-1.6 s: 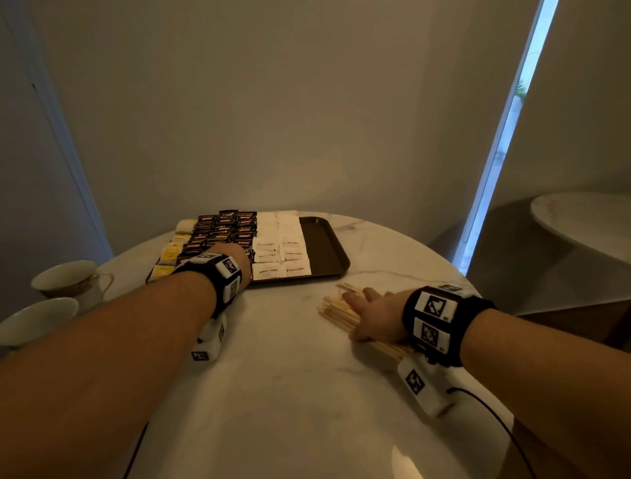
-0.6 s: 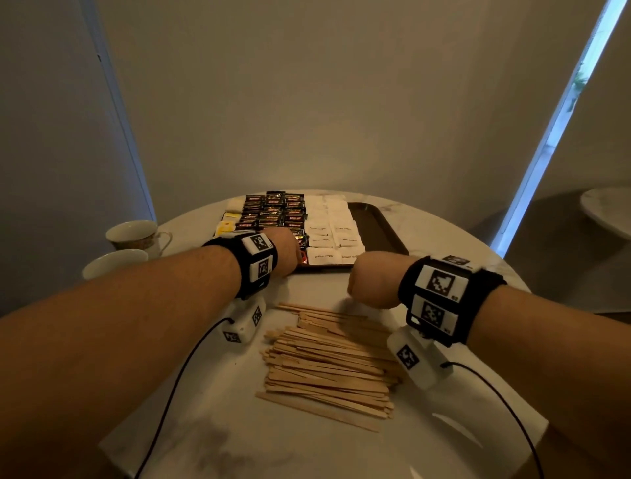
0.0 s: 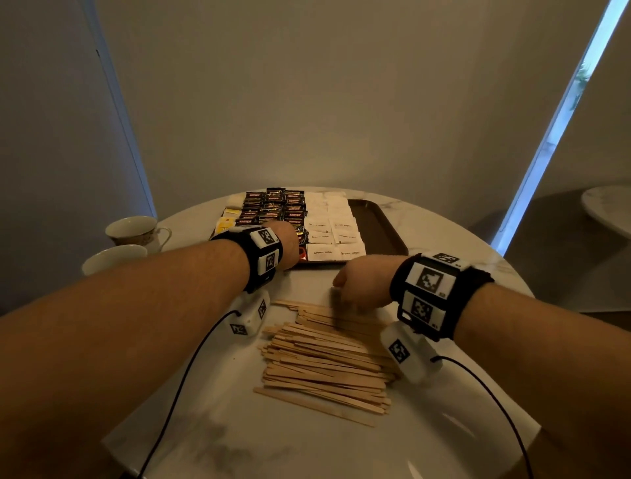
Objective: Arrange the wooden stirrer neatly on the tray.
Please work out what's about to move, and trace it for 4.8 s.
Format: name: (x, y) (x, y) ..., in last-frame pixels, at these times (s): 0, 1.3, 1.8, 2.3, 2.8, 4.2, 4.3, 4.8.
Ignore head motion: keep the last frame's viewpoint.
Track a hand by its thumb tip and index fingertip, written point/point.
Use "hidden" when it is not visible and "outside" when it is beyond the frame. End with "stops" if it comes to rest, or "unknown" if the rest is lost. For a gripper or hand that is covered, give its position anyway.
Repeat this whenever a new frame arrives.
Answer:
brown tray with sachets: (310, 229) (321, 250) (311, 254) stops
bundle of wooden stirrers: hidden (310, 312) (336, 250) (340, 178) (310, 188) (262, 210) (248, 200) (254, 186)
left hand: (290, 258)/(288, 253) (292, 277)/(306, 294) (295, 168)/(313, 173) (273, 175)/(307, 194) (264, 201)/(298, 216) (265, 176)/(286, 177) (234, 165)/(252, 173) (252, 168)/(259, 172)
right hand: (340, 295)/(343, 294) (284, 336)/(295, 319) (305, 230)/(310, 242) (325, 127)/(335, 166) (277, 168)/(286, 160) (251, 244)/(246, 219) (251, 216)/(245, 193) (269, 170)/(286, 182)

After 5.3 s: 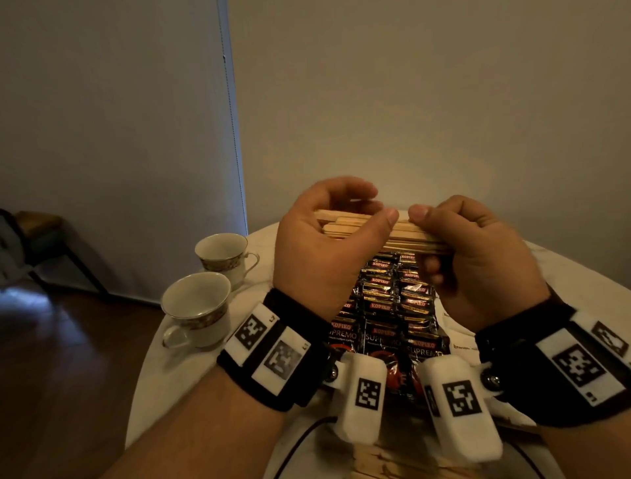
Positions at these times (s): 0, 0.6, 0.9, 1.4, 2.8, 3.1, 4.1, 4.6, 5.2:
bundle of wooden stirrers: (385, 232) (390, 242) (389, 241) (394, 243) (625, 381) outside (622, 400) (630, 402) outside
left hand: (384, 217)/(365, 189) (370, 203)/(373, 223) (355, 198)/(357, 227) (364, 198)/(353, 227) (567, 391)/(550, 379) (557, 393)/(555, 379) (574, 405)/(593, 392) (586, 419)/(592, 398) (614, 450)/outside
right hand: (417, 210)/(437, 231) (417, 200)/(411, 227) (416, 202)/(426, 232) (410, 207)/(415, 228) (581, 398)/(606, 403) (593, 366)/(597, 352) (602, 334)/(546, 329) (585, 329)/(530, 313) (596, 367)/(568, 338)

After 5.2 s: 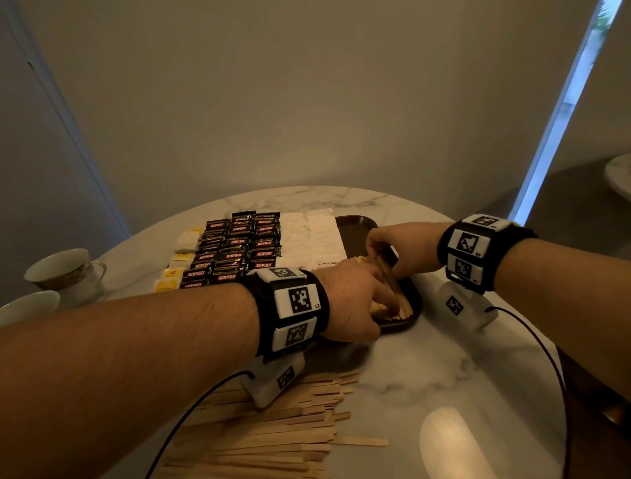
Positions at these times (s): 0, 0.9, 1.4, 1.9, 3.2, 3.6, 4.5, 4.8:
pile of loose wooden stirrers: (261, 429) (261, 429) (242, 388) (279, 405) stops
bundle of wooden stirrers: hidden hidden hidden (212, 319) (148, 178) (143, 202) (112, 232) (121, 219)
left hand: (378, 326)/(401, 302) (268, 349)/(274, 345) (166, 452)/(191, 376) (169, 285)/(176, 235) (118, 224)/(164, 216) (128, 221)/(167, 212) (63, 198)/(81, 217) (80, 192)/(88, 195)
right hand: (388, 275)/(371, 259) (287, 347)/(280, 324) (217, 446)/(229, 389) (184, 330)/(190, 332) (53, 182)/(87, 194) (57, 216)/(95, 223) (103, 224)/(117, 220) (112, 202)/(125, 209)

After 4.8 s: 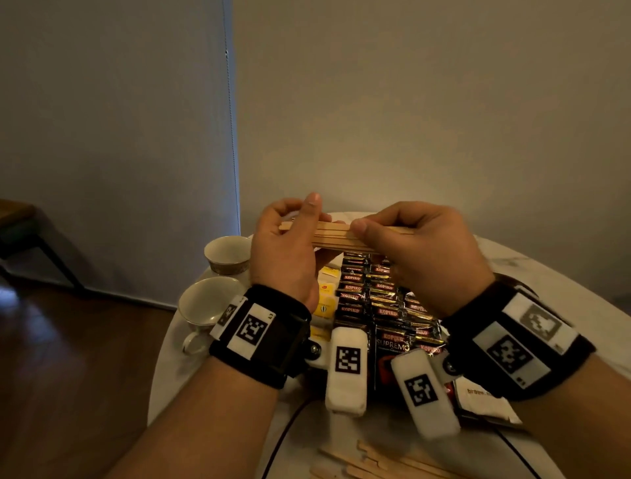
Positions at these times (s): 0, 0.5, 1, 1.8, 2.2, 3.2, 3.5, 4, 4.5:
bundle of wooden stirrers: (345, 236) (356, 238) (375, 244) (488, 275) (538, 303) (522, 314) (523, 316) (522, 316) (538, 319)
left hand: (311, 197)/(308, 200) (317, 202)/(327, 231) (351, 203)/(346, 240) (468, 217)/(460, 242) (496, 271)/(486, 278) (516, 307)/(508, 303) (513, 308)/(507, 305) (517, 314)/(518, 301) (540, 330)/(514, 309)
right hand: (357, 220)/(361, 230) (371, 191)/(377, 221) (397, 207)/(412, 232) (476, 282)/(504, 280) (520, 302)/(538, 306) (532, 303)/(531, 298) (527, 311)/(509, 291) (536, 312)/(523, 300) (551, 347)/(522, 309)

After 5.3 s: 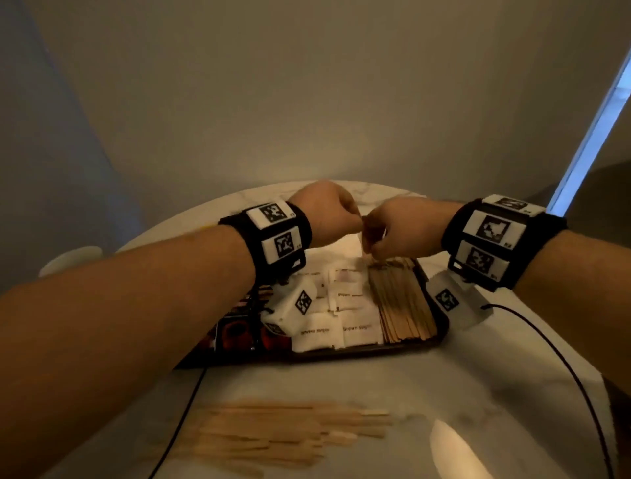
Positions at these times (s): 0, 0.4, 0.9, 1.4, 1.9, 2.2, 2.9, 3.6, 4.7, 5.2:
pile of loose wooden stirrers: (276, 433) (276, 433) (241, 405) (230, 419) (198, 417) (225, 443) stops
bundle of wooden stirrers: hidden hidden hidden hidden hidden (177, 350) (116, 215) (149, 236) (118, 273) (122, 258)
left hand: (360, 221)/(360, 225) outside/(196, 415) (179, 468)/(191, 394) (186, 449)/(204, 404) (167, 413)/(180, 376) (135, 287)/(159, 273) (86, 208)/(176, 221) (108, 246)/(178, 243) (101, 230)/(119, 250) (79, 209)/(104, 227)
right hand: (366, 253)/(362, 250) (362, 434)/(341, 403) outside/(237, 399) outside/(223, 404) (230, 414)/(216, 414) (145, 366)/(144, 375) (57, 102)/(88, 180) (58, 218)/(80, 228) (107, 273)/(121, 266) (104, 232)/(123, 253)

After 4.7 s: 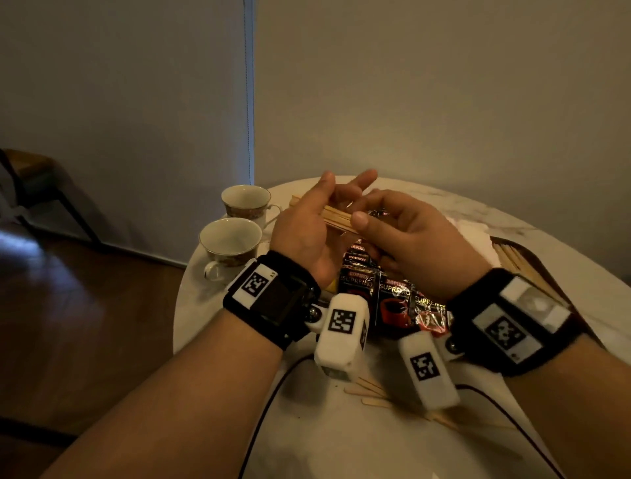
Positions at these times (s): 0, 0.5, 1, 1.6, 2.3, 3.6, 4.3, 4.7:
pile of loose wooden stirrers: (414, 407) (414, 407) (414, 407) (397, 406) (421, 349) (370, 306) hidden hidden
bundle of wooden stirrers: (343, 220) (377, 209) (377, 199) (308, 309) (292, 324) (327, 283) (319, 252) (298, 245)
left hand: (328, 176)/(350, 200) (349, 153)/(370, 176) (396, 158)/(403, 187) (333, 248)/(342, 283) (342, 280)/(322, 300) (354, 241)/(355, 256) (331, 205)/(338, 238) (322, 193)/(325, 224)
right hand: (355, 218)/(350, 215) (387, 180)/(384, 204) (401, 187)/(409, 216) (416, 416)/(406, 396) (400, 326)/(400, 333) (350, 267)/(350, 266) outside/(322, 386) (358, 381)/(349, 371)

